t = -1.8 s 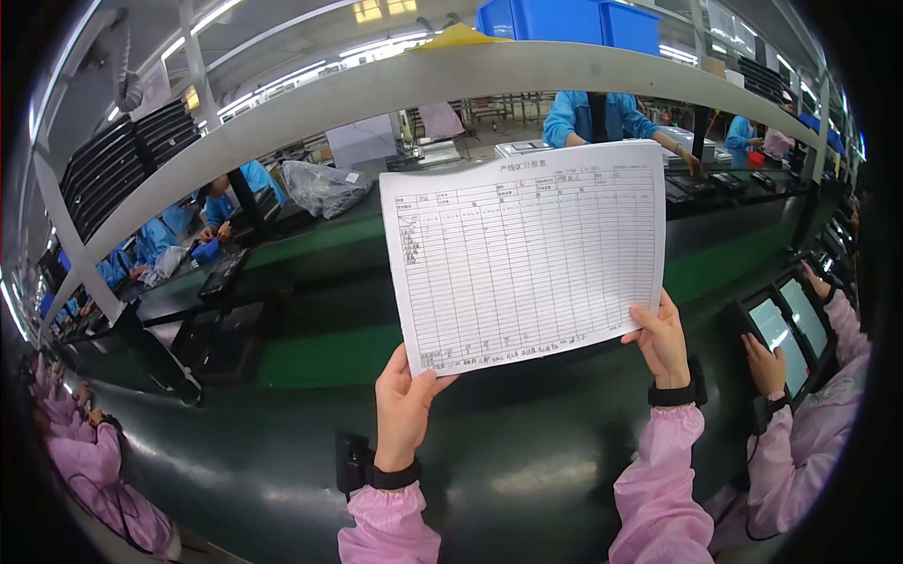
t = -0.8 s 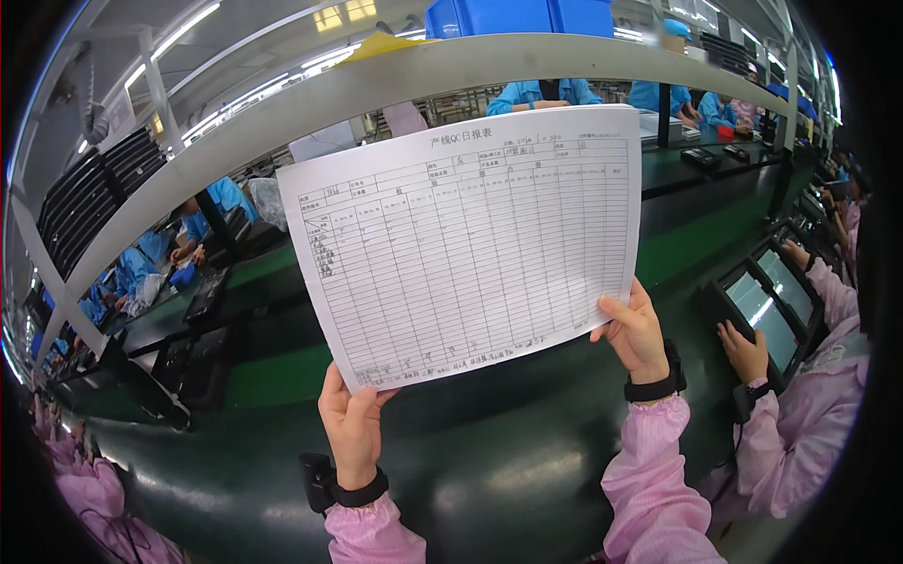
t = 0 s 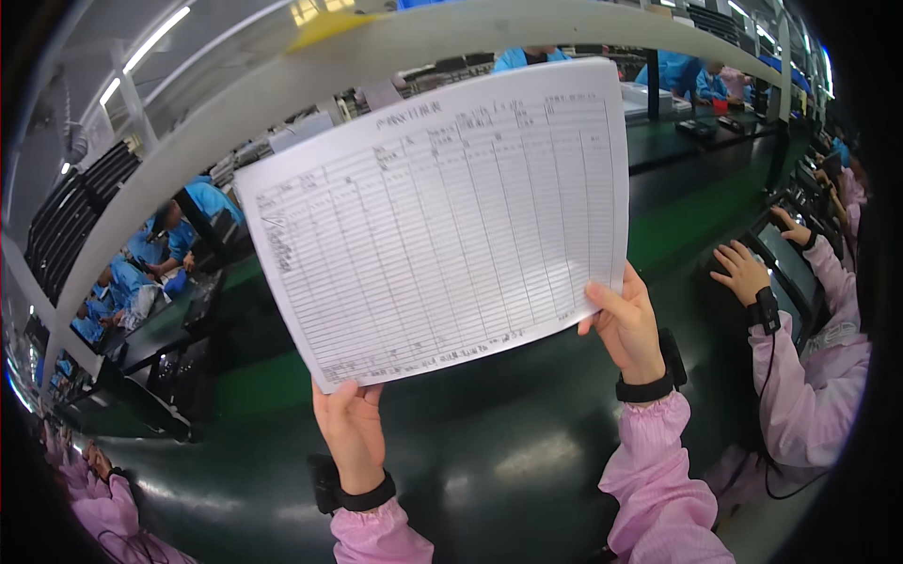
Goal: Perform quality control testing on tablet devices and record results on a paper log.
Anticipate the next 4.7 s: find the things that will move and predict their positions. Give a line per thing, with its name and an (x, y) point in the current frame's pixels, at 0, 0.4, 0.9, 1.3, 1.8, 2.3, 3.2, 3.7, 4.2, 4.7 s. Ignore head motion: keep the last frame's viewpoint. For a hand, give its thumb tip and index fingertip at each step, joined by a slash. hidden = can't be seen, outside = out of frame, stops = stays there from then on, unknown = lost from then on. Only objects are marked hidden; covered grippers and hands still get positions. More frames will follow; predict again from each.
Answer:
white paper QC log sheets: (444, 230) (443, 222) (434, 229) (459, 220) (441, 206) (409, 201) (409, 230) (411, 208) (456, 184) (558, 184)
left hand: (347, 383)/(331, 344) (370, 384)/(359, 349) (376, 384)/(365, 349) (395, 372)/(382, 337) (387, 376)/(373, 338) (372, 381)/(357, 343) (394, 398)/(369, 352) (390, 398)/(368, 353) (454, 361)/(425, 312) (528, 309)/(510, 271)

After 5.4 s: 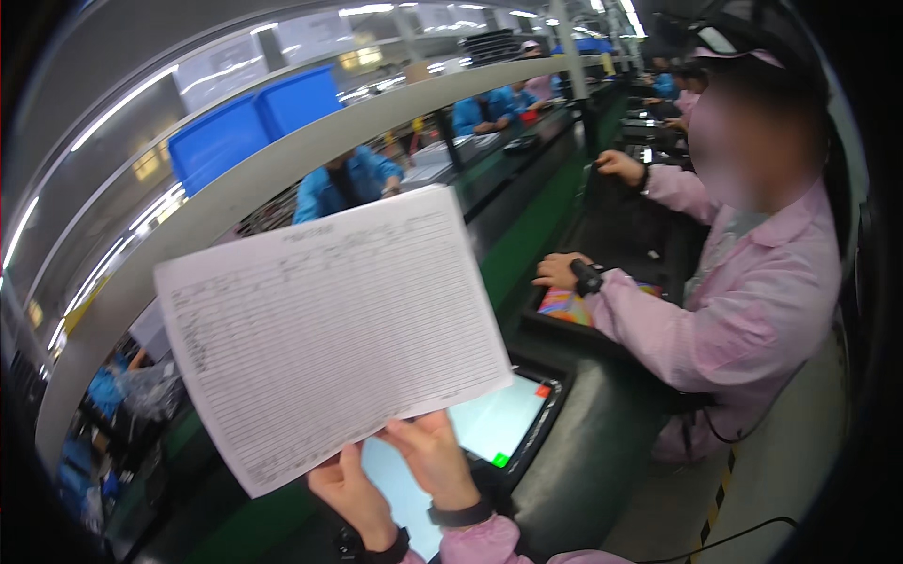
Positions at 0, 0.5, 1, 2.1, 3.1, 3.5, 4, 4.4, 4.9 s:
white paper QC log sheets: (333, 338) (332, 336) (322, 345) (338, 334) (342, 324) (361, 322) (367, 319) (390, 309) (380, 316)
left hand: (347, 445)/(329, 421) (352, 435)/(342, 416) (353, 440)/(329, 419) (363, 436)/(334, 412) (348, 445)/(319, 410) (368, 441)/(339, 407) (378, 440)/(350, 408) (400, 436)/(381, 398) unknown
right hand: (388, 421)/(388, 386) (391, 418)/(389, 384) (393, 417)/(396, 377) (398, 416)/(405, 371) (398, 417)/(398, 372) (418, 410)/(415, 370) (429, 408)/(428, 366) (458, 391)/(452, 353) (455, 394)/(448, 356)

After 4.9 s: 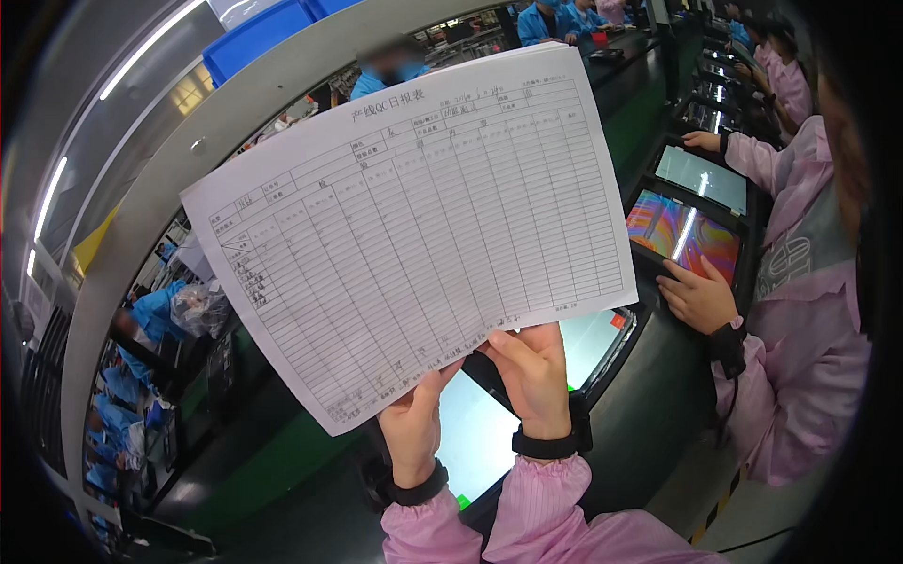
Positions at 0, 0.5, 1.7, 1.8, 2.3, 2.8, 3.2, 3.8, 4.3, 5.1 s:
white paper QC log sheets: (420, 237) (411, 247) (279, 326) (281, 323) (289, 326) (288, 323) (286, 321) (288, 318) (301, 314) (302, 315)
right hand: (497, 334)/(495, 288) (484, 344)/(483, 300) (413, 438)/(394, 377) (415, 432)/(396, 374) (407, 434)/(393, 385) (414, 426)/(399, 372) (414, 426)/(400, 367) (413, 425)/(399, 373) (420, 423)/(407, 367) (424, 420)/(410, 364)

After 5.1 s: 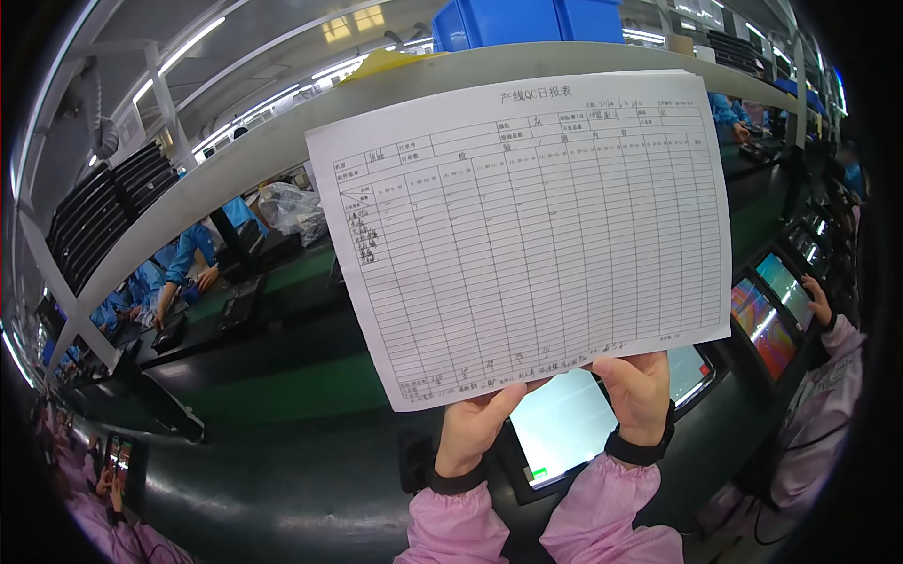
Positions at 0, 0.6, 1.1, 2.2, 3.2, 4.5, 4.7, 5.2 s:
white paper QC log sheets: (533, 237) (537, 238) (539, 237) (429, 337) (347, 349) (267, 364) stops
black tray holding two tablets: (615, 403) (615, 403) (615, 403) (615, 403) (615, 403) (588, 382) (502, 386) (593, 379)
left hand: (515, 389)/(509, 342) (515, 388)/(515, 349) (518, 388)/(518, 350) (470, 427)/(469, 387) (321, 379)/(303, 374) (542, 420)/(501, 384) stops
right hand: (599, 368)/(606, 317) (598, 368)/(607, 316) (599, 369)/(606, 312) (552, 411)/(551, 361) (573, 543)/(560, 538) (721, 409)/(722, 400) unknown

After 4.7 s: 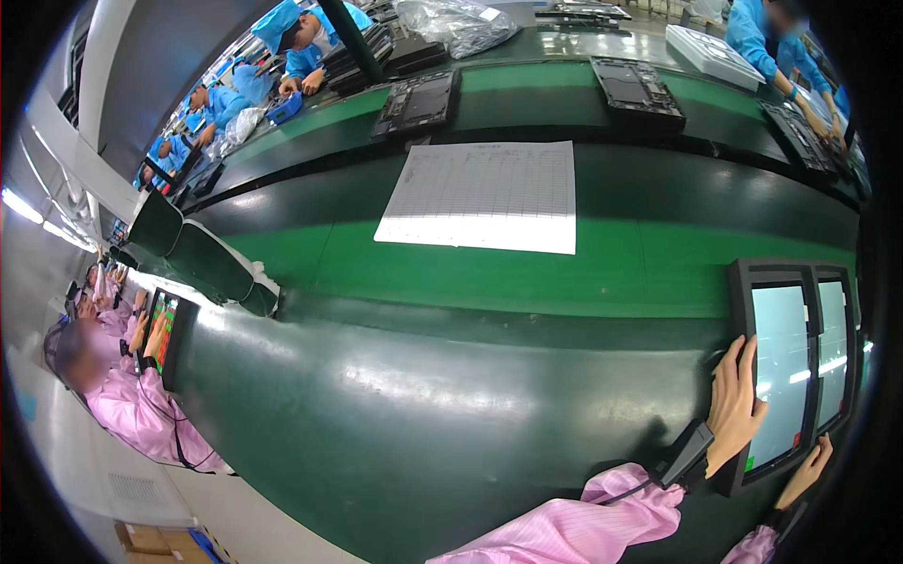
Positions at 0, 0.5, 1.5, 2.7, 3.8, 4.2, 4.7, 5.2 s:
black tray holding two tablets: (804, 367) (802, 368) (719, 434) stops
left hand: (755, 395)/(747, 334) (752, 392)/(742, 331) (580, 547)/(632, 499) (602, 543)/(620, 536) (592, 541)/(601, 540) (591, 539)/(602, 538) (604, 516)/(619, 513) (556, 497)/(545, 491)

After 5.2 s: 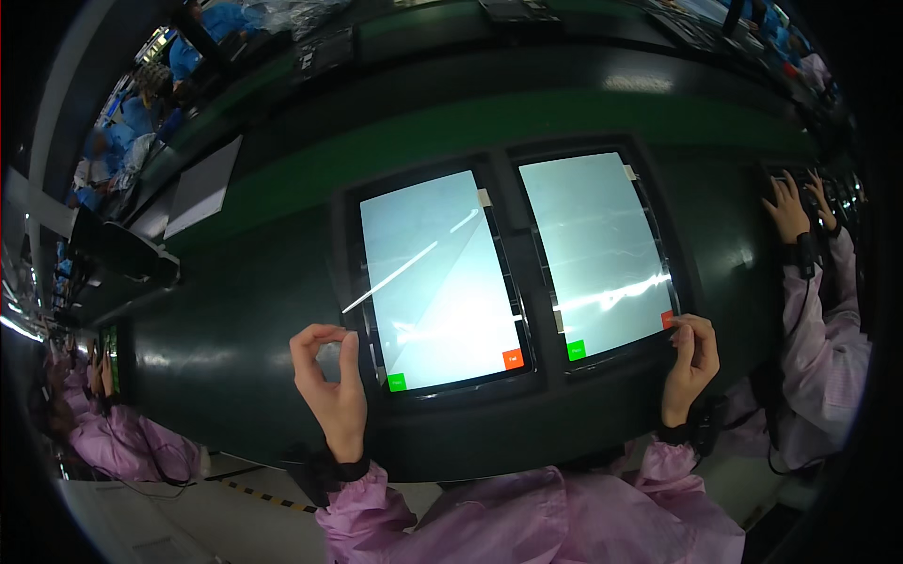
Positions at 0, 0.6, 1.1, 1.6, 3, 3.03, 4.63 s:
left hand: (352, 338)/(336, 329) (375, 379)/(331, 335) (391, 385)/(333, 337) (394, 385)/(330, 337) (370, 285)/(374, 256) (373, 284)/(376, 255) (344, 272)/(342, 234)
right hand: (684, 326)/(679, 323) (617, 356)/(606, 333) (600, 377)/(586, 359) (595, 382)/(582, 362) (608, 247)/(593, 223) (609, 248)/(593, 225) (544, 222)/(526, 203)

